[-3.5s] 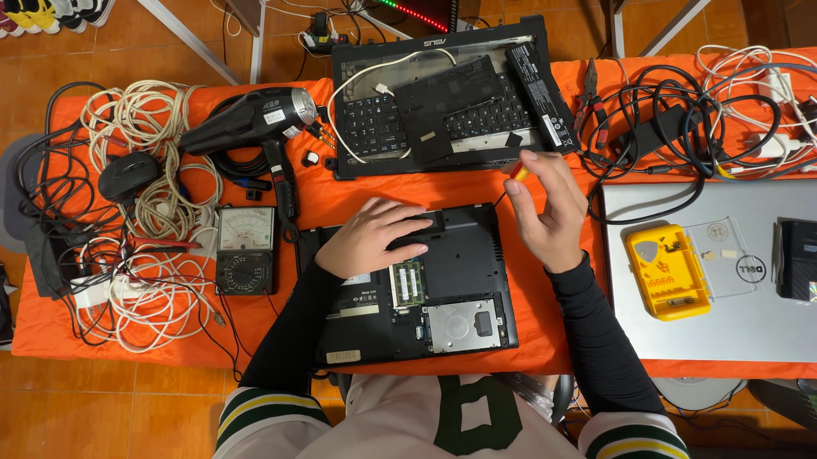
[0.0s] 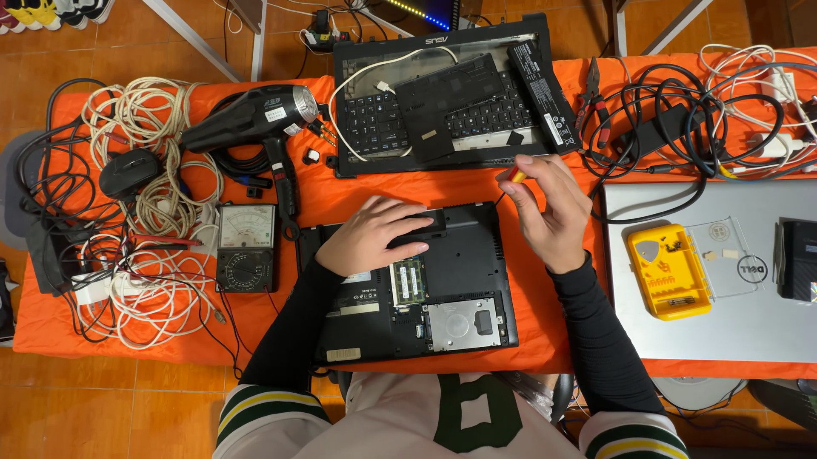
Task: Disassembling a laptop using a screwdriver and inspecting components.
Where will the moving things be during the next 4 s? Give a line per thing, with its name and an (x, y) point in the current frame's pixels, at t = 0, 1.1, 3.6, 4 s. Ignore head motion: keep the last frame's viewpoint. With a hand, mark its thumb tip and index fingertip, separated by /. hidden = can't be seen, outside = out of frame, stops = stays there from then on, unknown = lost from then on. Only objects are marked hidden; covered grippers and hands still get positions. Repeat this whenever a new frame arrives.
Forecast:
red and yellow screwdriver: (516, 179) (802, 200) hidden hidden
black Samsung laptop with exposed components: (406, 282) (406, 282) (416, 265) (417, 263)
left hand: (422, 252)/(427, 223) (338, 276)/(313, 245) stops
right hand: (503, 181)/(519, 156) outside (766, 286)/(750, 283) (763, 281)/(748, 279)

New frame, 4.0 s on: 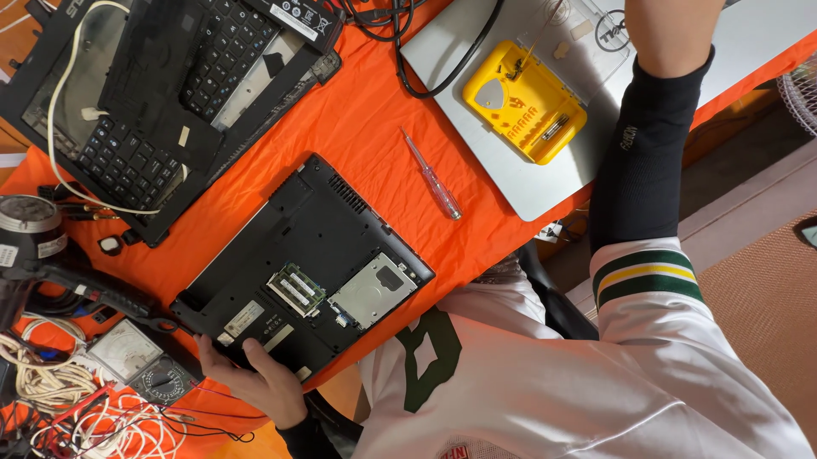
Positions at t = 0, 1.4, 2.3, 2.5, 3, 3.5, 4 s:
red and yellow screwdriver: hidden hidden hidden hidden hidden (195, 187) (181, 205)
black Samsung laptop with exposed components: (301, 275) (345, 255) stops
tiny black screw: hidden hidden hidden hidden hidden (214, 251) (199, 267)
left hand: (248, 342)/(201, 338) (189, 324)/(150, 309) (257, 307)/(197, 263) (263, 306)/(206, 257) (266, 286)/(234, 249) (263, 290)/(230, 271) (265, 293)/(232, 269)
right hand: outside/(653, 3) outside unknown

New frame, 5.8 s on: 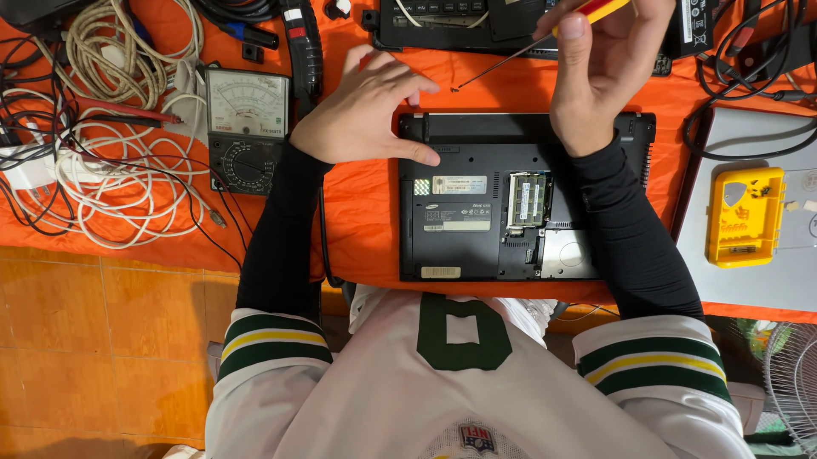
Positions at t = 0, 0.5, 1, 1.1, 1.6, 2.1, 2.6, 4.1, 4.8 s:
red and yellow screwdriver: (554, 33) (544, 37) (549, 39) (548, 40) (549, 37) (555, 51) (512, 74) (476, 86) (471, 86)
tiny black screw: (454, 89) (459, 89) (466, 88) (466, 88) (461, 88) (433, 100) hidden hidden hidden
left hand: (436, 166)/(430, 90) (430, 173)/(430, 89) (427, 174)/(429, 90) (427, 174)/(429, 90) (410, 170)/(412, 107) (400, 171)/(402, 115) (398, 166)/(396, 116) stops
right hand: (568, 18)/outside (543, 28)/(578, 0) (550, 27)/(586, 6) (551, 26)/(587, 6) (558, 21)/outside (578, 37)/outside (537, 63)/(584, 24) (497, 75)/(535, 36) (491, 76)/(527, 38)

